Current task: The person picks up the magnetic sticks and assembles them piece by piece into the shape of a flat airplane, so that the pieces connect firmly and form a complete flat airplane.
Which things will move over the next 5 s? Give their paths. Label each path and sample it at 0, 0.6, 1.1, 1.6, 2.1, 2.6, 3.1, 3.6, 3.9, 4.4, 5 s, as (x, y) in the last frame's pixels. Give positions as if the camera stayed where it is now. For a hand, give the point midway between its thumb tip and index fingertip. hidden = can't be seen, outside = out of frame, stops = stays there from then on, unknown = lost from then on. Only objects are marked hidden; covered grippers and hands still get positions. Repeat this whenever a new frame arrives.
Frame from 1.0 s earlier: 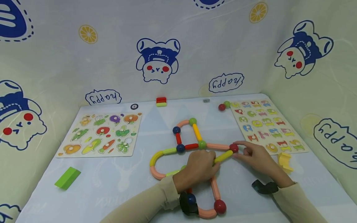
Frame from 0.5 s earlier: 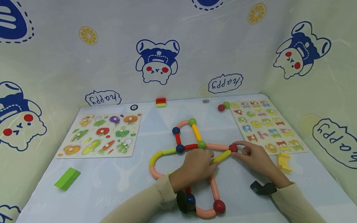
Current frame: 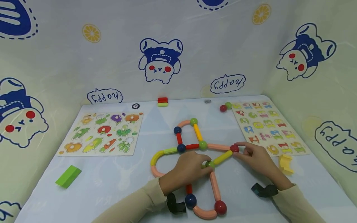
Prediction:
short light green magnetic stick: (163, 105) (163, 105) (163, 105) (161, 104) (165, 104) (226, 130) (244, 147) stops
right hand: (234, 151) (219, 120) (171, 105) (163, 105) (168, 107) (227, 132) (245, 149) (246, 144) (225, 127) (168, 102) (165, 106)

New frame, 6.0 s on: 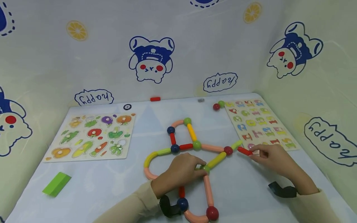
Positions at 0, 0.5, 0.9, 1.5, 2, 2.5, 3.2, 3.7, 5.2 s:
red magnetic ball: (216, 107) (216, 107) (216, 107) (216, 107) (216, 107) (234, 123) (245, 139) (239, 139) (237, 139)
green magnetic ball: (221, 104) (221, 104) (221, 104) (221, 104) (221, 104) (221, 104) (221, 104) (221, 104) (230, 126)
right hand: (249, 155) (245, 159) (245, 153) (220, 110) (215, 108) (234, 124) (245, 140) (239, 141) (230, 127)

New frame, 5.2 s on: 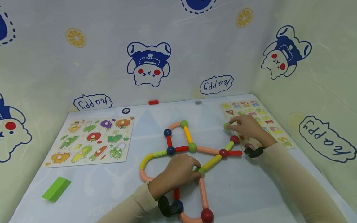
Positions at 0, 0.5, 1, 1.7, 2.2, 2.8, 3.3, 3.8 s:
short red magnetic stick: (153, 102) (153, 102) (153, 102) (153, 102) (152, 102) (186, 115) (239, 139) (241, 145)
green magnetic ball: (227, 126) (249, 150) (246, 154) stops
right hand: (227, 127) (250, 151) (246, 155) (166, 106) (154, 104) (188, 118) (240, 142) (242, 148)

